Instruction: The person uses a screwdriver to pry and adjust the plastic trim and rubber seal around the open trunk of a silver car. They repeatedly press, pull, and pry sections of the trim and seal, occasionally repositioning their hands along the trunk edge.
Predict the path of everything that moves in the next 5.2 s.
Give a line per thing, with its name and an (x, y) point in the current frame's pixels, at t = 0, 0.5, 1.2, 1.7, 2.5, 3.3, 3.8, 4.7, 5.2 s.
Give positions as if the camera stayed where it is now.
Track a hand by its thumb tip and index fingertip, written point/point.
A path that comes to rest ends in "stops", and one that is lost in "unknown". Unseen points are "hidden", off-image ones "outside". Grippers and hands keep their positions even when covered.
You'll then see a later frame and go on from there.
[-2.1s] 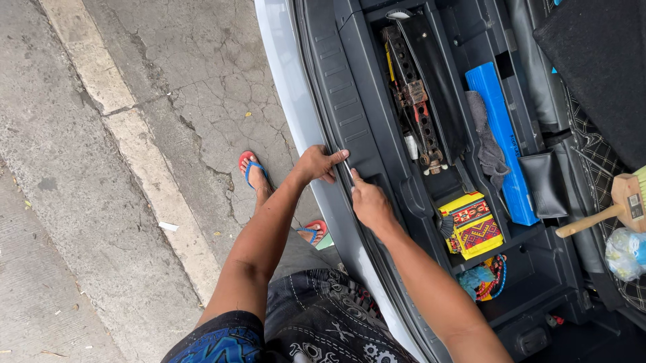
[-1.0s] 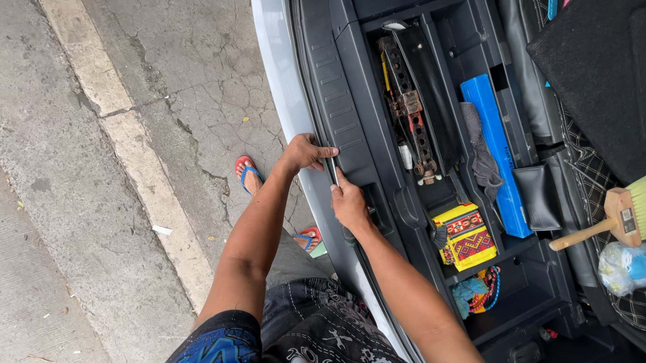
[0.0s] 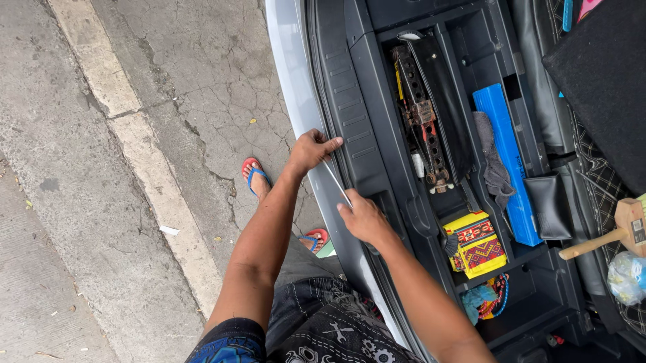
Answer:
screwdriver with black and blue handle: (349, 202) (367, 217) (363, 195) (362, 189) (360, 177) (347, 173) (348, 175) (349, 170) (347, 157)
left hand: (343, 138)/(326, 145) (341, 142)/(329, 142) (352, 145)/(333, 138) (346, 140)/(330, 139) (350, 125)/(333, 138) (340, 112)/(330, 139) (332, 116)/(332, 139) (334, 110)/(329, 141) (327, 106)/(325, 140)
right hand: (342, 204)/(347, 195) (360, 219)/(366, 190) (352, 192)/(356, 161) (354, 178)/(354, 149) (347, 157)/(347, 131) (340, 161)/(344, 138) (338, 156)/(337, 140) (335, 151)/(340, 128) (339, 144)/(339, 119)

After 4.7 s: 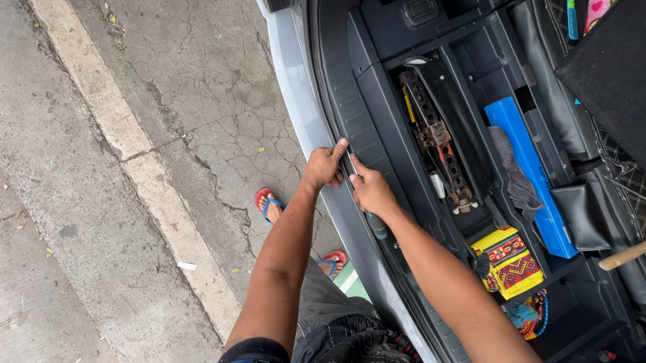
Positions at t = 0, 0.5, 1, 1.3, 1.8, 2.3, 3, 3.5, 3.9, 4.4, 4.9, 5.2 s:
screwdriver with black and blue handle: (365, 195) (362, 181) (355, 188) (348, 146) (341, 139) (383, 124) (423, 256) (437, 344) outside outside outside (479, 339)
left hand: (345, 137)/(342, 167) (338, 134)/(338, 166) (338, 131)/(341, 166) (335, 134)/(340, 167) (341, 143)/(344, 169) (351, 133)/(341, 149) (353, 124)/(332, 125) (376, 179)/(361, 181) (434, 356)/(424, 338) outside (440, 353)/(427, 335) (387, 247)/(374, 238)
right hand: (349, 177)/(352, 153) (352, 170)/(350, 145) (347, 170)/(347, 150) (339, 135)/(339, 112) (325, 112)/(329, 86) (366, 115)/(370, 79) (417, 249)/(428, 229) (426, 329)/(417, 322) outside outside outside (494, 317)/(479, 312)

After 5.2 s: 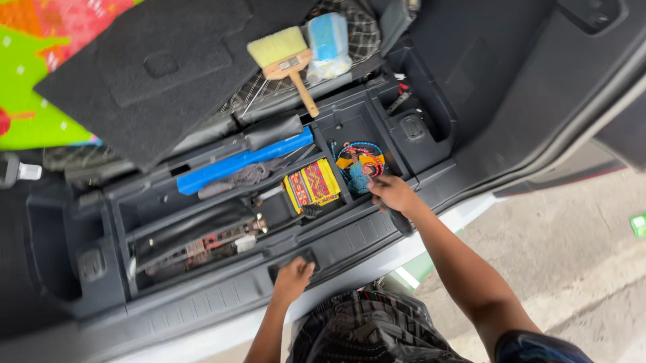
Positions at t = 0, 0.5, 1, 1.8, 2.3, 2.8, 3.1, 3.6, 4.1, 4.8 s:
screwdriver with black and blue handle: (387, 199) (342, 154) stops
small black plastic trim clip: hidden hidden hidden (397, 138) (374, 188) (369, 212) (366, 228) (414, 198) (410, 194) (410, 192)
left hand: (313, 264)/(306, 273) (299, 220)/(292, 226) (352, 183)/(342, 167) (367, 161)/(366, 150) (371, 194)/(376, 181) (364, 213)/(372, 207) (364, 224)/(368, 224) (399, 197)/(404, 179) (411, 188)/(405, 175) (411, 187)/(404, 174)
right hand: (368, 184)/(370, 190) (390, 155)/(389, 153) (428, 109)/(432, 108) (402, 136)/(401, 133) (379, 194)/(378, 189) (374, 219)/(373, 214) (369, 230)/(371, 229) (413, 195)/(412, 198) (411, 188)/(409, 190) (407, 190)/(410, 198)

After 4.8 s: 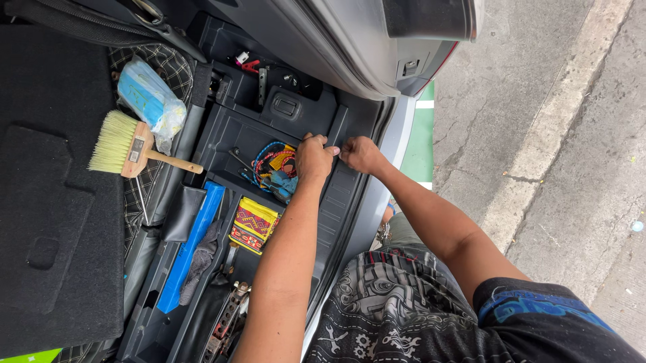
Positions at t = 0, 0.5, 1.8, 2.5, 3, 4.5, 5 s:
left hand: (337, 148)/(324, 140) (337, 148)/(325, 140) (333, 139)/(311, 74) (333, 137)/(313, 77) (331, 139)/(316, 85) (306, 207)/(310, 199) (336, 182)/(314, 180)
right hand: (336, 153)/(345, 156) (338, 151)/(342, 156) (341, 150)/(340, 154) (333, 153)/(335, 154) (336, 156)/(336, 159) (319, 118)/(339, 133) (348, 153)/(335, 137)

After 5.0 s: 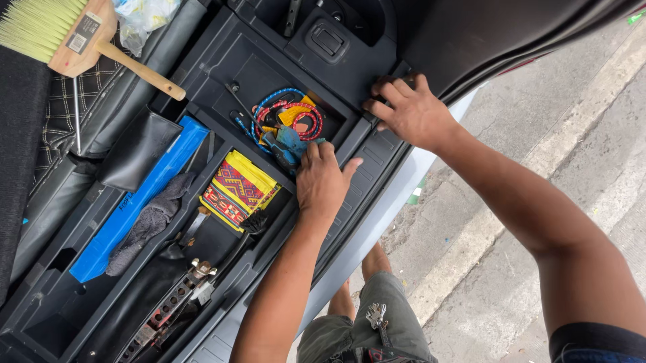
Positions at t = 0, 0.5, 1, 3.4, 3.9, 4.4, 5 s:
left hand: (354, 161)/(327, 153) (356, 156)/(330, 149) (359, 144)/(328, 135) (335, 137)/(303, 149) (352, 137)/(307, 130) (355, 135)/(312, 130) (352, 128)/(312, 130)
right hand: (379, 129)/(370, 106) (380, 117)/(374, 99) (394, 101)/(387, 58) (369, 87)/(383, 76) (299, 62)/(310, 40) (303, 53)/(306, 7) (364, 104)/(354, 75)

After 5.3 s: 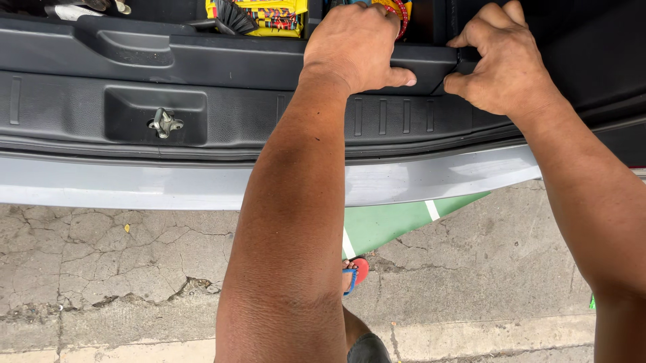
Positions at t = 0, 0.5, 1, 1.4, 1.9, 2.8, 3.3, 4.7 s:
screwdriver with black and blue handle: outside outside outside outside outside (461, 178) (448, 165) (390, 138)
left hand: (409, 84)/(372, 42) (415, 36)/(385, 18) (373, 13)/(362, 14) (365, 14)/(355, 14) (377, 5)/(361, 16) (373, 46)/(362, 21) (387, 75)/(387, 62) (304, 59)/(316, 68)
right hand: (450, 86)/(457, 56) (450, 87)/(453, 51) (444, 57)/(441, 49) outside/(346, 9) outside (462, 189)/(449, 193) (443, 154)/(467, 153) (382, 117)/(418, 119)

